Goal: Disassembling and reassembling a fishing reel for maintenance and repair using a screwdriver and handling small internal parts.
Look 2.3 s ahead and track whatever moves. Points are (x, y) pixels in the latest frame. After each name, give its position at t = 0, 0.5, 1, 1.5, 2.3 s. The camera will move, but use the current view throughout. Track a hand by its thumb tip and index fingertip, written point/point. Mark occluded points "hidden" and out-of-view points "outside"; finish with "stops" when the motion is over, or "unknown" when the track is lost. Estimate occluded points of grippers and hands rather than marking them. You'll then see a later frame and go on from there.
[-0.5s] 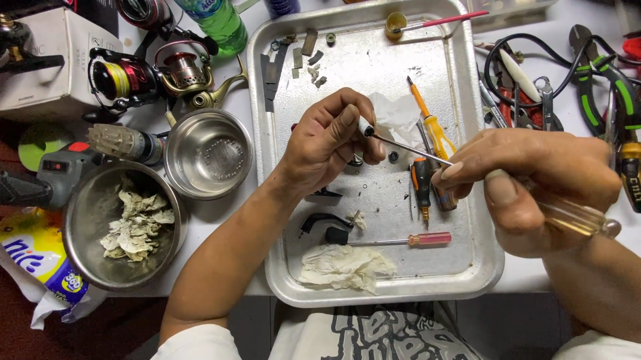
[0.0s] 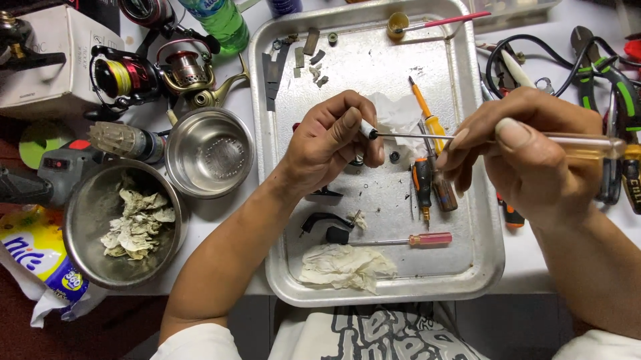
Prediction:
clear amber-handled screwdriver: (561, 145) (582, 131) (489, 114) (446, 160) (381, 78)
small white and black cylindrical reel part: (368, 129) (360, 116) (355, 98) (354, 100) (348, 87)
left hand: (355, 117)/(371, 123) (345, 109)/(359, 105) (361, 100)/(359, 92) (353, 99)/(359, 90) (348, 89)/(353, 79)
right hand: (500, 129)/(465, 137) (523, 112)/(487, 123) (446, 117)/(456, 88) (406, 150)/(412, 141) (351, 82)/(365, 84)

